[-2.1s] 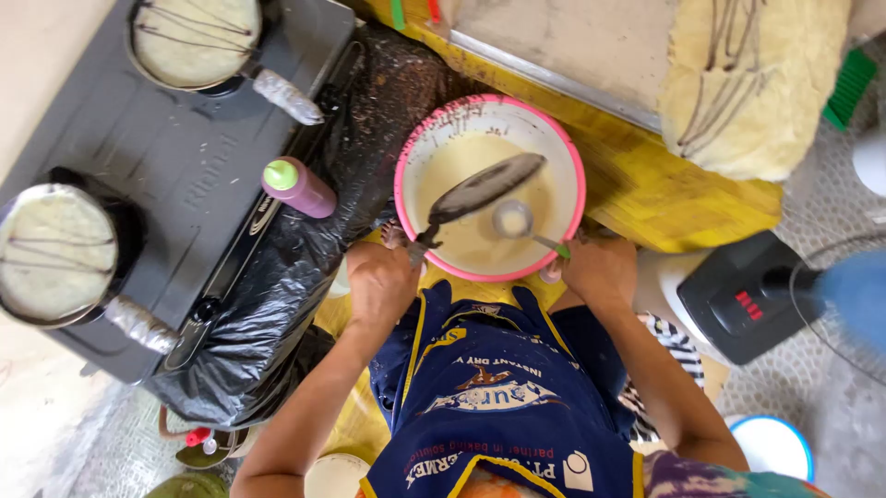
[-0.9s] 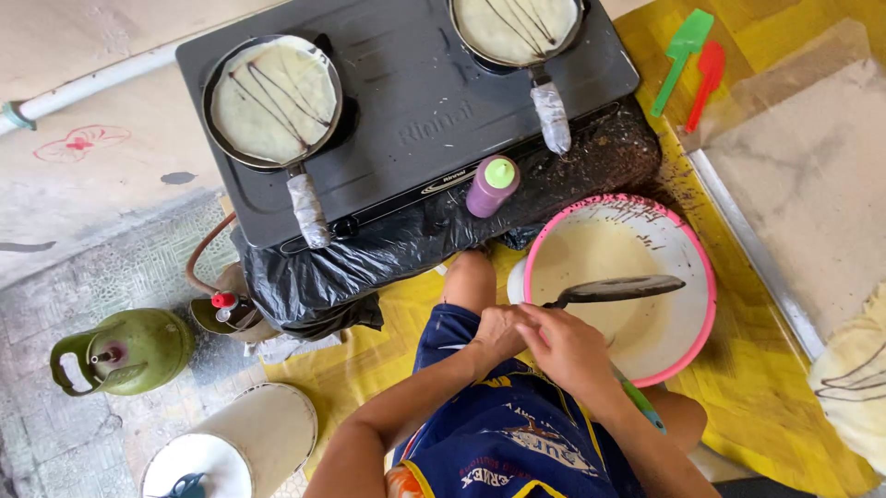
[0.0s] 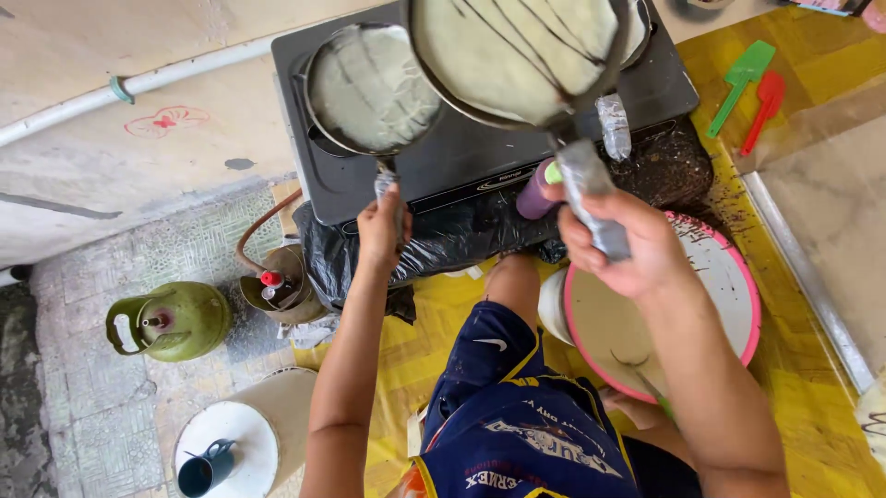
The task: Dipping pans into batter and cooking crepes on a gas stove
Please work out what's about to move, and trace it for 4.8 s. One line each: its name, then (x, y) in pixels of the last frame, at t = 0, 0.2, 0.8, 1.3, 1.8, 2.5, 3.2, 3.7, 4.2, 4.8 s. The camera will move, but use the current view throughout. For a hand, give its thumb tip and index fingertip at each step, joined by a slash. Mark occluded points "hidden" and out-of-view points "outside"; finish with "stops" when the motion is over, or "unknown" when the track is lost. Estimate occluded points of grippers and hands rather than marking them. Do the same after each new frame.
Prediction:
black crepe pan with foil-wrapped handle: (374, 89) (353, 98) (349, 92) stops
black crepe pan with foil-wrapped handle: (519, 41) (634, 142) outside outside (678, 180) (473, 213) (666, 326) (519, 189) (577, 192) (649, 197)
purple squeeze bottle with green cap: (540, 191) (540, 191) (540, 191) (540, 191) (540, 191) (595, 214) (737, 364) (688, 231) (566, 178) (566, 178)
red spatula: (764, 108) (764, 108) (764, 108) (764, 108) (764, 108) (764, 108) (764, 108) (764, 108) (773, 98) (849, 153)
crepe with chocolate stripes: (516, 39) (631, 139) outside outside stops
crepe with chocolate stripes: (374, 89) (353, 96) stops
left hand: (395, 185)/(403, 206) (370, 176)/(385, 198) (422, 274)/(433, 303) (520, 295)/(518, 317) (692, 381)/(684, 342) (463, 324)/(446, 338) (590, 383)/(567, 383) (498, 309)/(484, 314) unknown
right hand: (586, 197)/(554, 195) (677, 310)/(638, 290) outside outside (675, 336)/(633, 329) (563, 216)/(616, 191) (716, 382)/(750, 356) (657, 242)/(703, 210) (713, 169)/(724, 144) (825, 204)/(833, 178)

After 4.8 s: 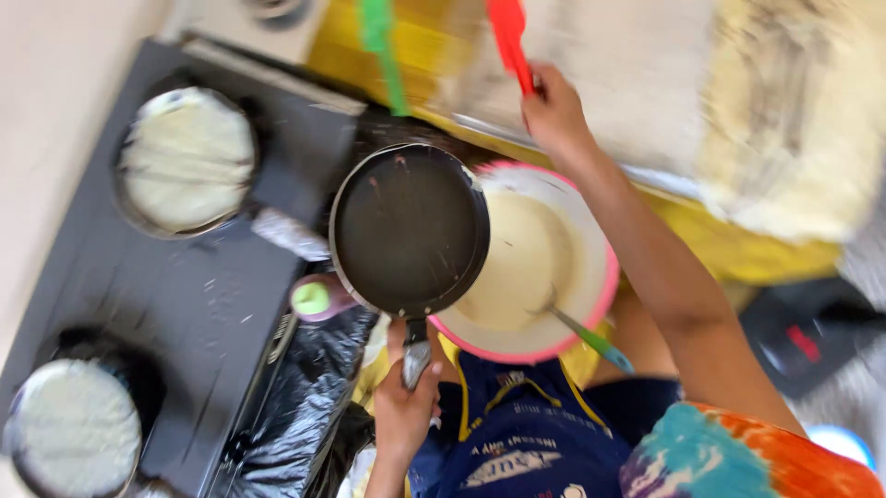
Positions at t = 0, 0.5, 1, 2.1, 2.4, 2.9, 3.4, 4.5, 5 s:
black crepe pan with foil-wrapped handle: (410, 230) (745, 409) (750, 377) (441, 299) (462, 290) (491, 280) (460, 275) (543, 297) (542, 285)
metal ladle with green handle: (577, 329) (577, 329) (577, 329) (568, 327) (589, 297) (592, 324) (564, 282) (577, 286) (611, 274)
red spatula: (511, 39) (766, 441) (769, 399) (433, 91) stops
left hand: (437, 368)/(431, 382) (658, 468)/(622, 465) (623, 462)/(606, 473) (453, 403)/(442, 417) (454, 390)/(433, 406) (465, 355)/(460, 376) (450, 354)/(454, 376) (509, 378)/(493, 391) (504, 378)/(495, 389)
right hand: (533, 106)/(518, 78) (762, 476)/(763, 461) (752, 425)/(756, 416) (581, 335)/(588, 308) (630, 310)/(630, 310) (666, 366)/(664, 331) (645, 332)/(634, 305) (636, 344)/(643, 314) (672, 341)/(682, 312)

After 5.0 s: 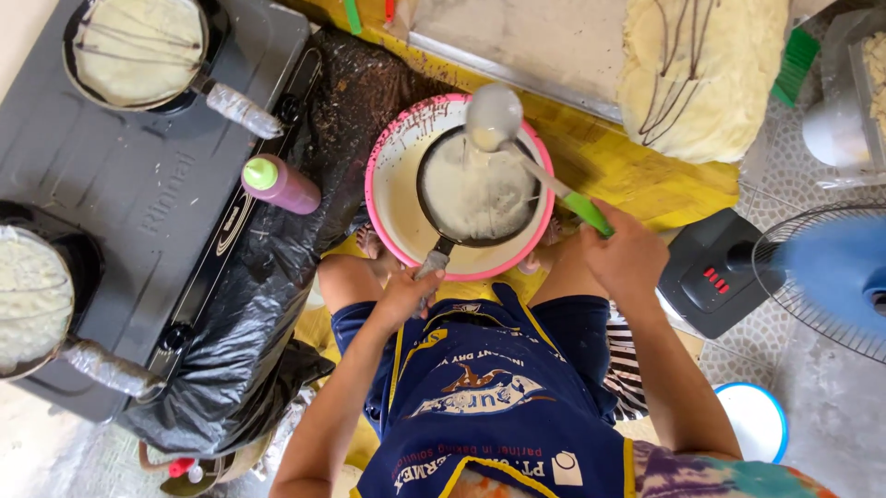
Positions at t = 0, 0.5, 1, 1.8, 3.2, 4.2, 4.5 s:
black crepe pan with foil-wrapped handle: (479, 185) (456, 181) (443, 180) (466, 177) (393, 179) (142, 33) (151, 32)
black crepe pan with foil-wrapped handle: (140, 46) (140, 46) (140, 46) (140, 46) (123, 40) (531, 87) (724, 12)
metal ladle with green handle: (537, 170) (513, 244) (506, 246) (518, 255) stops
crepe with chocolate stripes: (140, 46) (140, 46) (140, 46) (140, 46) (112, 37) (532, 77) (685, 16)
left hand: (442, 271)/(435, 286) (400, 265)/(371, 276) (399, 255)/(378, 270) (400, 263)/(372, 280) (415, 264)/(419, 286) (203, 72)/(255, 90) (429, 177)/(450, 202)
right hand: (587, 228)/(595, 204) (533, 262)/(532, 262) (517, 249)/(523, 241) (508, 189)/(516, 169) (190, 86)/(203, 116) (596, 192)/(592, 208) (687, 160)/(718, 132)

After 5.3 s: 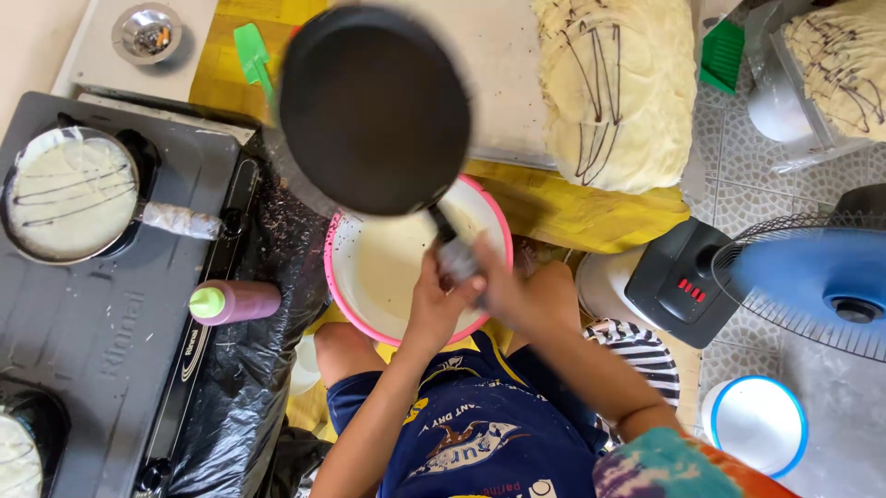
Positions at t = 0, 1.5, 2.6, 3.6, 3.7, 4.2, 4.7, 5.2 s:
black crepe pan with foil-wrapped handle: (374, 111) outside outside (440, 291) (446, 290) (417, 281) (6, 491) (331, 286)
metal ladle with green handle: (498, 303) (498, 303) (498, 303) (498, 303) (498, 303) (498, 303) (498, 303) (485, 289)
purple squeeze bottle with green cap: (235, 300) (235, 300) (235, 300) (479, 260) (486, 260) (504, 249) (230, 296) (227, 295)
crepe with chocolate stripes: (609, 90) (627, 80) stops
left hand: (474, 277)/(441, 241) (603, 44)/(597, 20) (269, 414)/(265, 413) (443, 370)/(438, 383) (449, 368)/(445, 380) (426, 367)/(430, 380) outside (370, 376)/(360, 391)
right hand: (492, 228)/(455, 253) (655, 40)/(658, 24) (395, 272)/(359, 245) (488, 291)/(479, 246) (497, 291)/(490, 246) (485, 281)/(502, 224) (229, 329)/(228, 265) (519, 294)/(518, 280)

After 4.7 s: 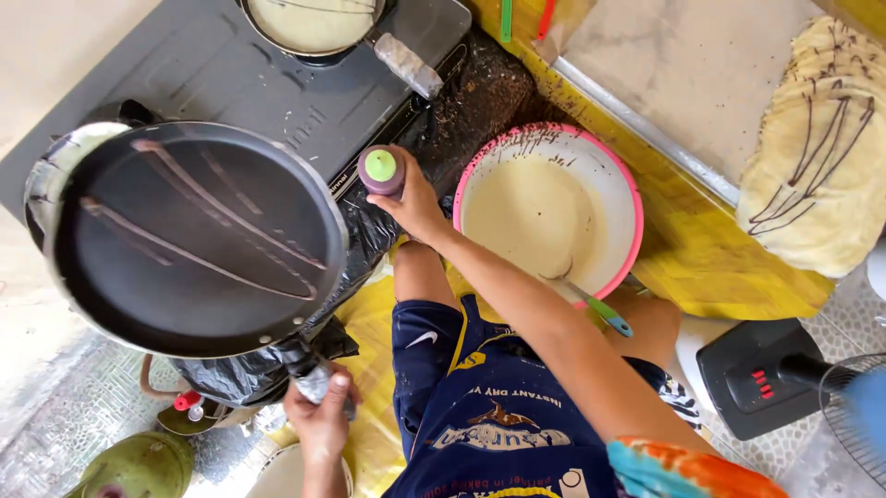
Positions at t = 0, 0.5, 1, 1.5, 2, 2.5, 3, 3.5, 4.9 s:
black crepe pan with foil-wrapped handle: (55, 166) (55, 166) (55, 166) (55, 166) (55, 166) (55, 166) (55, 166) (55, 166) (81, 208)
black crepe pan with foil-wrapped handle: (197, 238) (494, 213) (535, 221) (533, 200) (526, 189) (577, 236) (610, 234) (617, 240) (545, 231)
metal ladle with green handle: (583, 296) (582, 290) (631, 274) (617, 227) (612, 219) (615, 225) (661, 232) (661, 222) (598, 303)
crepe with chocolate stripes: (55, 166) (55, 166) (55, 166) (55, 166) (55, 166) (55, 166) (55, 166) (55, 166) (91, 203)
left hand: (346, 373)/(341, 376) (462, 313)/(441, 321) (470, 282)/(442, 289) (482, 259)/(473, 280) (500, 288)/(503, 302) (520, 273)/(506, 295) (526, 316)/(514, 323) (520, 314)/(509, 325) (434, 273)/(427, 271)
right hand: (370, 202)/(399, 144) (604, 311)/(607, 298) (692, 316)/(685, 290) (685, 287)/(667, 255) (689, 285)/(667, 250) (667, 297)/(668, 260) (708, 313)/(714, 285) (698, 302)/(717, 277) (188, 283)/(196, 295)

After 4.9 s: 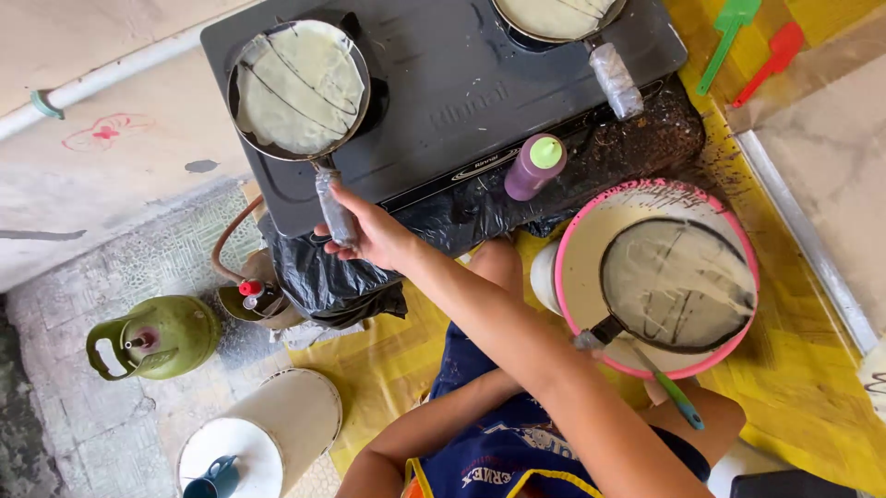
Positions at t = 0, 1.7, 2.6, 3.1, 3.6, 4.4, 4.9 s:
black crepe pan with foil-wrapped handle: (299, 90) outside outside outside outside outside outside
black crepe pan with foil-wrapped handle: (678, 285) (433, 156) (433, 156) hidden hidden hidden hidden
crepe with chocolate stripes: (299, 89) hidden outside outside outside outside outside
right hand: (332, 189)/(324, 201) outside (853, 359)/(860, 366) outside/(848, 346) outside outside outside

